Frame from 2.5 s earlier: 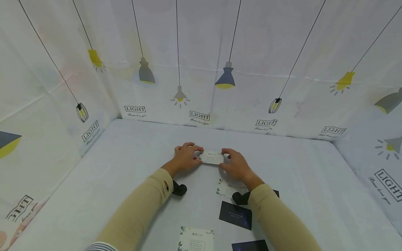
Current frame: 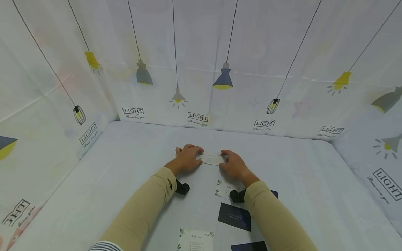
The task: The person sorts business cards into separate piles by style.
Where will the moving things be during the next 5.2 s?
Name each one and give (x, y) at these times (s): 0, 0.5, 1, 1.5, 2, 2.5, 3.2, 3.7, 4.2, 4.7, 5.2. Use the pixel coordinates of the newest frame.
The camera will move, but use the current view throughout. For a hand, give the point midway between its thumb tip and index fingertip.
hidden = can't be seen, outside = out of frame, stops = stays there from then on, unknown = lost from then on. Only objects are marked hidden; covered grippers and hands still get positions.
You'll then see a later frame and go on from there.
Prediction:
white business card with green leaves: (227, 189) (227, 189) (227, 189) (227, 189) (230, 192) (230, 192) (229, 190) (227, 185) (220, 176) (214, 170) (212, 165)
left hand: (208, 156) (211, 157) (220, 168) (226, 185) (228, 189) (227, 188) (227, 187) (224, 181) (218, 174) (212, 168) (210, 163)
right hand: (226, 156) (226, 157) (229, 167) (239, 187) (240, 191) (240, 190) (239, 189) (237, 184) (231, 176) (225, 169) (223, 164)

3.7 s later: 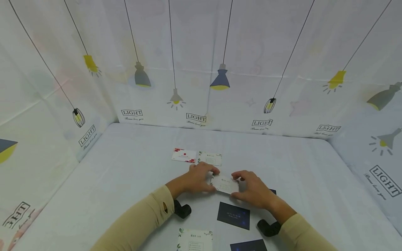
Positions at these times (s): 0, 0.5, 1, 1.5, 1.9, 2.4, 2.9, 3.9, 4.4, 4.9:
white business card with green leaves: (225, 184) (218, 175) (212, 169) (210, 165) (211, 162) (210, 160) stops
left hand: (222, 180) (216, 173) (211, 168) (209, 163) (209, 159) (209, 158) (208, 156) (208, 156) (214, 160) (224, 180)
right hand: (236, 183) (229, 175) (224, 169) (222, 163) (222, 160) (221, 158) (221, 157) (221, 156) (221, 156) (229, 176)

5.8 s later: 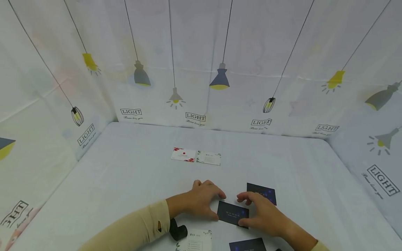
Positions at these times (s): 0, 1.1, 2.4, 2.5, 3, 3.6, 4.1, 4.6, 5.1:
dark navy business card: (233, 215) (234, 213) (235, 200) (235, 198) (238, 186) (238, 172) (237, 165) (234, 162) (234, 161)
left hand: (227, 206) (228, 206) (227, 194) (227, 192) (229, 182) (230, 169) (229, 162) stops
right hand: (240, 207) (242, 211) (244, 199) (244, 197) (247, 185) (251, 173) (249, 165) (246, 161) (246, 161)

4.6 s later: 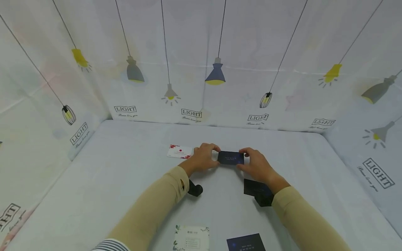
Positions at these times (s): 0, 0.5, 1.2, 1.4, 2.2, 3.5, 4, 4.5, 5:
left hand: (224, 156) (225, 156) (227, 156) (227, 156) (228, 157) (253, 187) stops
right hand: (243, 158) (242, 157) (244, 156) (244, 156) (244, 157) (264, 188) (265, 187) (264, 187) (264, 191)

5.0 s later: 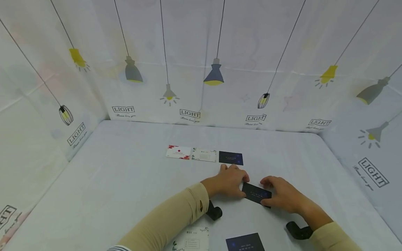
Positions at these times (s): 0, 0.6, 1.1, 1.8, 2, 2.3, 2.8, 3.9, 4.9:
dark navy business card: (256, 195) (256, 193) (256, 195) (256, 196) (257, 196) (256, 196) (256, 194) (249, 174) (234, 158)
left hand: (251, 188) (250, 186) (249, 185) (250, 192) (250, 191) (251, 192) (250, 190) (243, 171) (232, 154)
right hand: (263, 191) (263, 191) (262, 190) (261, 190) (262, 190) (262, 190) (261, 190) (261, 173) (250, 157)

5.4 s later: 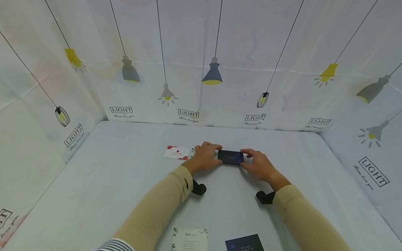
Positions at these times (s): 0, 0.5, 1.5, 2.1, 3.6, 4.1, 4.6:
right hand: (245, 156) (244, 157) (244, 156) (244, 156) (221, 196) (210, 220) (205, 231)

